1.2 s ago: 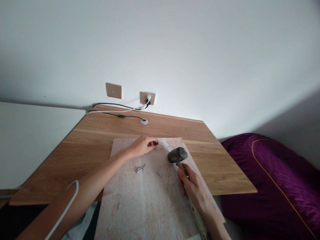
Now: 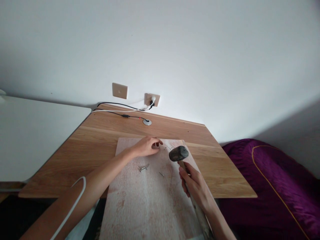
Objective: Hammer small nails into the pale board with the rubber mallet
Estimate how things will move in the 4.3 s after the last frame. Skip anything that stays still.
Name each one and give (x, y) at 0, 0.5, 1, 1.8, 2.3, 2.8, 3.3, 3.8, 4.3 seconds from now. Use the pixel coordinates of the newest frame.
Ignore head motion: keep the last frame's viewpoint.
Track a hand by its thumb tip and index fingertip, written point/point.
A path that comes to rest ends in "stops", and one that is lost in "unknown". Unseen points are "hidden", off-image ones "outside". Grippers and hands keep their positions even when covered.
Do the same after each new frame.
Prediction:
rubber mallet: (179, 155) (173, 146) (170, 142) (173, 151) (174, 149) (174, 159) (175, 158) (174, 158) (169, 140)
left hand: (158, 149)/(162, 146) (160, 150)/(159, 146) (160, 153)/(161, 144) (158, 149)/(161, 148) (159, 150)/(159, 147) (158, 149)/(159, 148) (159, 149)/(159, 149) (159, 148)/(159, 150) (156, 139)/(160, 137)
right hand: (179, 166)/(180, 175) (172, 155)/(174, 162) (170, 154)/(170, 158) (173, 163)/(173, 168) (173, 161)/(172, 167) (176, 169)/(172, 170) (175, 170)/(173, 174) (175, 170)/(173, 173) (169, 153)/(171, 159)

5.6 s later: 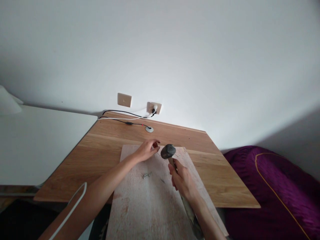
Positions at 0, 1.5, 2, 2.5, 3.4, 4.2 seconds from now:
rubber mallet: (169, 153) (179, 170) (178, 170) (166, 151) (165, 150) (170, 157)
small metal nail: (158, 148) (155, 154) stops
left hand: (159, 148)/(160, 144) (153, 155)/(157, 154) (155, 156)/(157, 156) (154, 156)/(156, 154) (156, 160)/(158, 151) (155, 159)/(156, 152)
right hand: (169, 165)/(168, 168) (178, 182)/(176, 185) (177, 182)/(178, 189) (167, 163)/(169, 169) (164, 162)/(166, 167) (170, 169)/(170, 172)

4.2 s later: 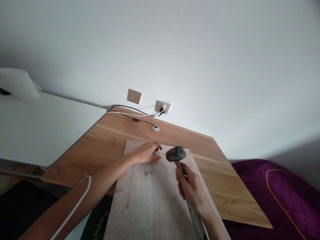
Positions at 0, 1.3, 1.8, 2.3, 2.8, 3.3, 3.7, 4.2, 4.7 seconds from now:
rubber mallet: (176, 156) (171, 151) (173, 151) (173, 159) (173, 165) stops
left hand: (159, 157)/(161, 151) (160, 157)/(161, 151) (159, 154)/(161, 154) (153, 160)/(161, 160) (155, 179)/(155, 182) (155, 148)/(157, 147) (155, 150)/(157, 150) stops
right hand: (175, 168)/(174, 172) (170, 162)/(171, 169) (172, 162)/(174, 169) (173, 171)/(172, 174) (174, 178)/(171, 181) (175, 177)/(170, 179) (175, 177)/(171, 177) stops

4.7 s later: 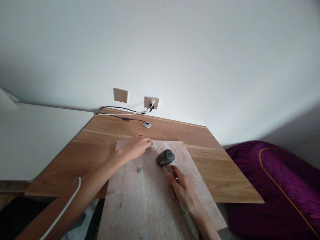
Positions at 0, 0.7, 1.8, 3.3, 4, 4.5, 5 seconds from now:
rubber mallet: (166, 159) (166, 160) (165, 160) (156, 143) (161, 146) (155, 143) (157, 143)
left hand: (146, 146)/(147, 147) (146, 147)/(150, 147) (147, 150)/(147, 150) (146, 156)/(149, 146) (146, 150)/(146, 151) stops
right hand: (167, 170)/(164, 169) (167, 170)/(164, 170) (165, 170)/(164, 170) (154, 156)/(156, 160) (159, 158)/(162, 163) (154, 155)/(156, 159) (156, 155)/(158, 159)

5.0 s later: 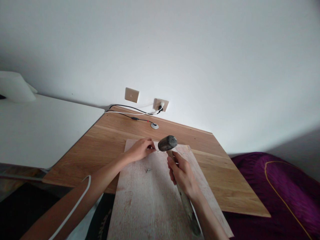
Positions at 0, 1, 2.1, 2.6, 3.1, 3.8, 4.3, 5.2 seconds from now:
rubber mallet: (168, 145) (165, 144) (160, 147) (168, 146) (168, 146) (167, 146) (166, 144) (170, 162)
left hand: (155, 150)/(154, 151) (155, 155)/(156, 147) (155, 156)/(156, 147) (154, 151)/(154, 150) (154, 150)/(154, 150) (153, 150)/(157, 145) (151, 134)/(152, 133) (149, 130)/(148, 131)
right hand: (167, 156)/(167, 160) (164, 156)/(164, 160) (162, 158)/(162, 163) (168, 157)/(168, 162) (168, 157)/(167, 161) (166, 157)/(167, 162) (165, 155)/(164, 159) (170, 176)/(168, 177)

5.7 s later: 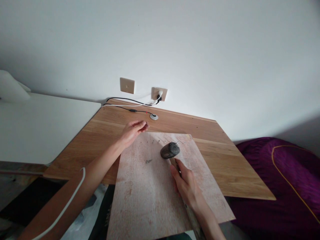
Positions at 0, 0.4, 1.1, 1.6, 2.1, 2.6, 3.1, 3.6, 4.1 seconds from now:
left hand: (148, 123)/(147, 124) (149, 124)/(147, 126) (153, 131)/(150, 128) (155, 132)/(152, 133) (153, 135)/(156, 127) (156, 135)/(153, 135) (155, 135)/(153, 132) (148, 123)/(155, 126) (153, 130)/(150, 134)

